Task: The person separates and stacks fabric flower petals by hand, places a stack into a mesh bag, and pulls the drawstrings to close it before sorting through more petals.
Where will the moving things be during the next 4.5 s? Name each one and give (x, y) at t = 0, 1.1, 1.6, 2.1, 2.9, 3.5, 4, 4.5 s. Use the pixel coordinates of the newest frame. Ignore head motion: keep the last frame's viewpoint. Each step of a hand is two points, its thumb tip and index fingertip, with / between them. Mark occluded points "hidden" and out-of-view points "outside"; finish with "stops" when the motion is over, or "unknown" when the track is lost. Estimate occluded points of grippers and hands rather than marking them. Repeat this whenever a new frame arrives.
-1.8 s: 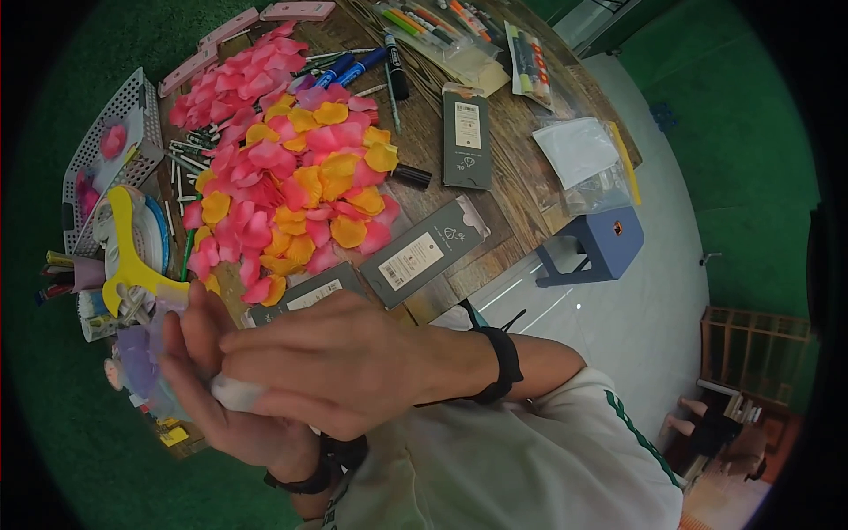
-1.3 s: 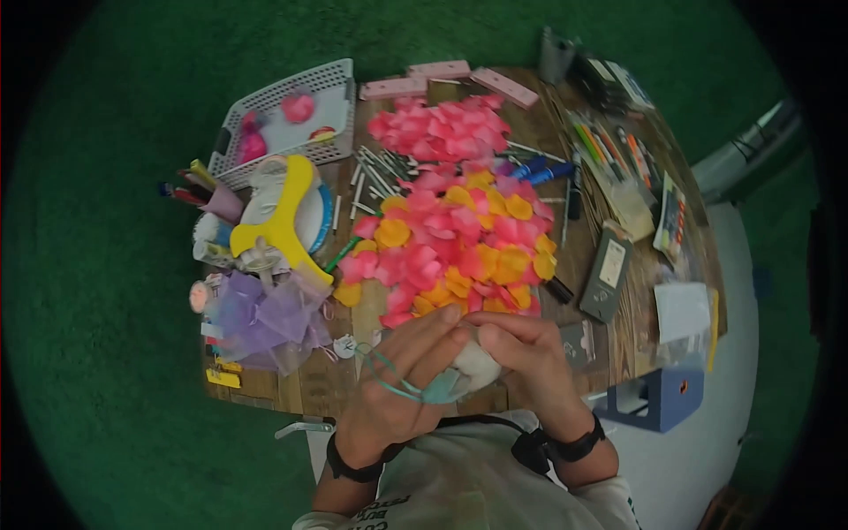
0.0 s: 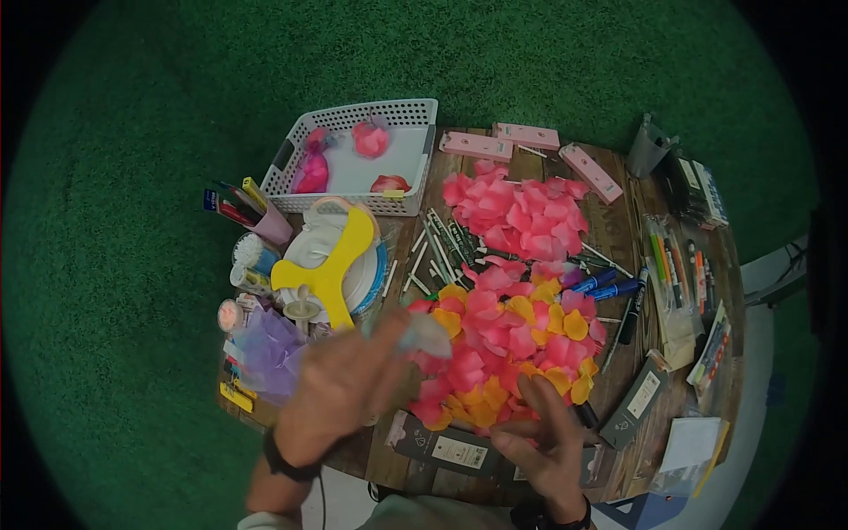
pale mesh drawstring bag of white petals: (425, 337) (343, 167) stops
left hand: (397, 351)/(406, 312) (339, 137)/(326, 126) (421, 407)/(392, 355) (406, 469)/(393, 442) (437, 474)/(438, 448) (438, 477)/(422, 442) (441, 471)/(424, 436) (441, 466)/(424, 434)
right hand: (498, 440)/(530, 382) (535, 450)/(552, 407) outside outside/(568, 529) (535, 486)/(551, 468) (600, 449)/(635, 435) (615, 441)/(639, 421) (606, 440)/(630, 419)

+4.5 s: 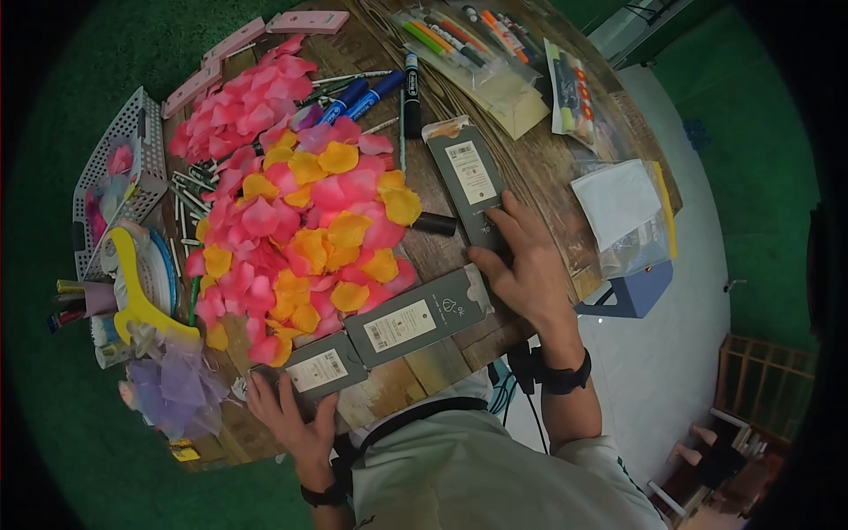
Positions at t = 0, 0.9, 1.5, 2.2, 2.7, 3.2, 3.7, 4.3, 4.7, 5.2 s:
yellow fabric petal: (217, 337) (217, 337) (217, 337) (217, 337) (217, 337) (217, 337) (218, 330) (197, 333) (219, 335) (279, 328)
left hand: (331, 395)/(282, 376) (338, 401)/(281, 377) (336, 391)/(274, 361) (326, 397)/(270, 373) (325, 392)/(278, 371) (255, 392)/(224, 382) (212, 342)/(200, 334) (188, 359)/(175, 339) (195, 357)/(190, 331) (241, 358)/(231, 319)
right hand: (480, 254)/(495, 212) (433, 347)/(450, 293) (431, 352)/(449, 297) (479, 296)/(494, 271) (478, 296)/(485, 270) (475, 293)/(484, 266) (478, 294)/(484, 275) (477, 295)/(482, 278) (482, 300)/(493, 274) (321, 375)/(315, 284)

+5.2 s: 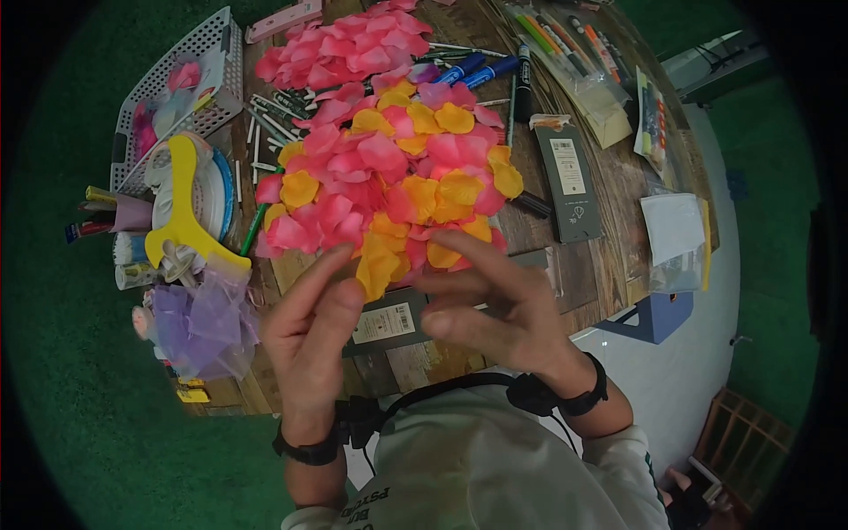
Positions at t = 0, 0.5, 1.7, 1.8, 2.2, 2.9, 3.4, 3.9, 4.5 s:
yellow fabric petal: (376, 269) (418, 292) (475, 132) stops
left hand: (351, 291)/(340, 246) (441, 301)/(427, 251) (275, 235)/(262, 226) (277, 279)/(261, 268) (364, 348)/(325, 305) (346, 351)/(309, 319) (344, 321)/(307, 290) (360, 251)/(303, 188) (391, 135)/(384, 106)
right hand: (438, 321)/(448, 227) (455, 289)/(442, 265) (509, 233)/(509, 208) (509, 242)/(511, 215) (501, 325)/(497, 283) (512, 316)/(508, 285) (511, 320)/(524, 285) (510, 316)/(530, 280) (515, 307)/(531, 272)

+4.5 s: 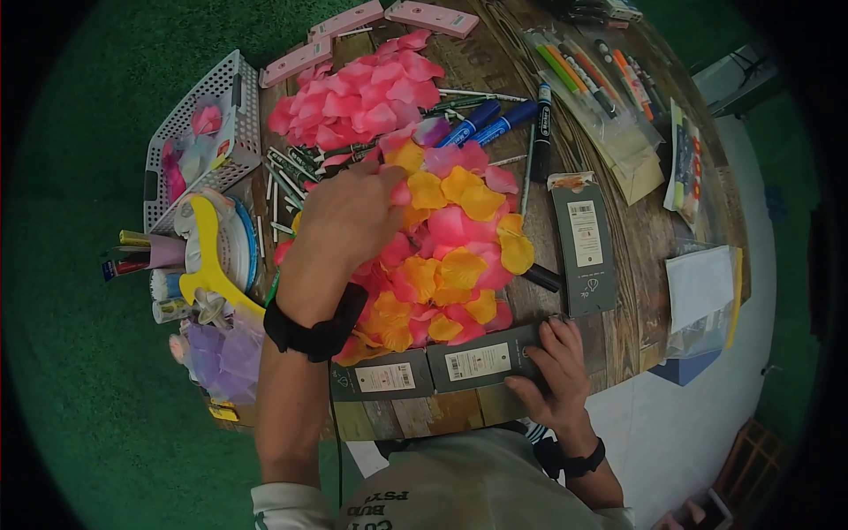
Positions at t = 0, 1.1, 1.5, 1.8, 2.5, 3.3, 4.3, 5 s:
purple and white fabric petal: (432, 131) (432, 131) (432, 131) (432, 131) (432, 131) (436, 125) (193, 140) hidden
left hand: (394, 212)/(387, 176) (402, 164)/(413, 132) (352, 175)/(349, 170) (333, 184)/(328, 167) (491, 229)/(473, 195) (431, 134)/(420, 134) (192, 149)/(186, 147) (316, 181)/(318, 150)

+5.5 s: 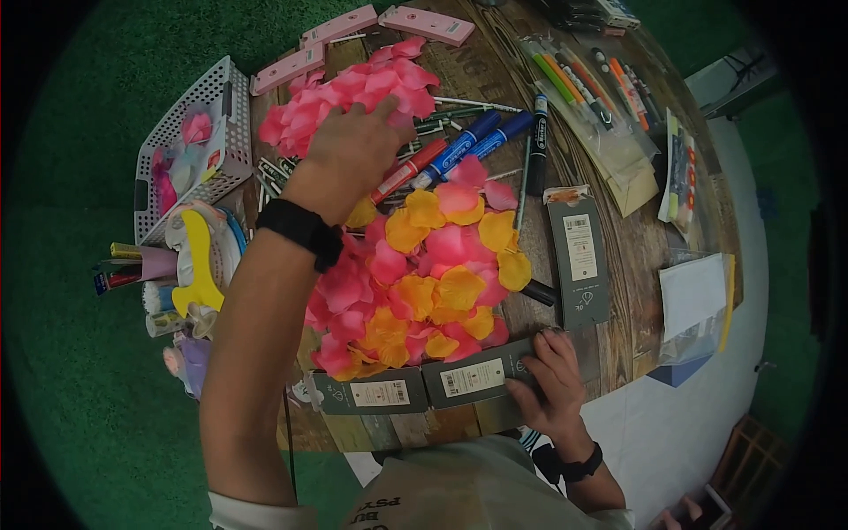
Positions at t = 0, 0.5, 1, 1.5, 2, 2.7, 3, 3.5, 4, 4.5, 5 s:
small stack of yellow fabric petals: hidden hidden hidden hidden hidden hidden hidden (262, 275) (303, 269) (386, 257) (398, 254)
left hand: (369, 156)/(401, 128) (303, 123)/(304, 112) (334, 155)/(321, 118) (332, 227)/(342, 205) (331, 292)/(338, 263) (369, 188)/(340, 204) (356, 218)/(356, 204) (299, 262)/(285, 230) (293, 284)/(294, 253) (372, 277)/(376, 230) (377, 267)/(397, 224)

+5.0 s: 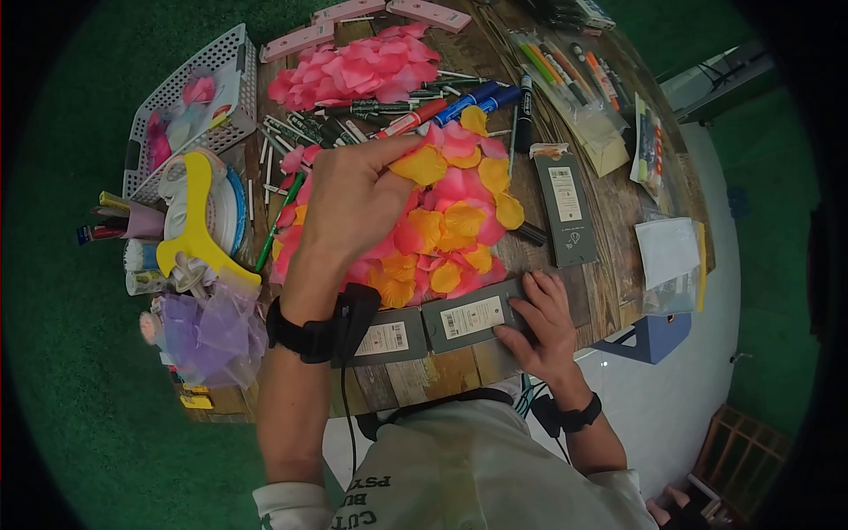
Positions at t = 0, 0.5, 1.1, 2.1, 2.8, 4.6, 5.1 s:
small stack of yellow fabric petals: (419, 164) (405, 180) (392, 196) (391, 192) (349, 181) (421, 175) (421, 182)
left hand: (400, 174)/(419, 140) (442, 207)/(398, 181) (385, 258)/(401, 207) (406, 228)/(376, 189) (347, 200)/(353, 175) (417, 182)/(417, 196) (404, 185)/(405, 175)

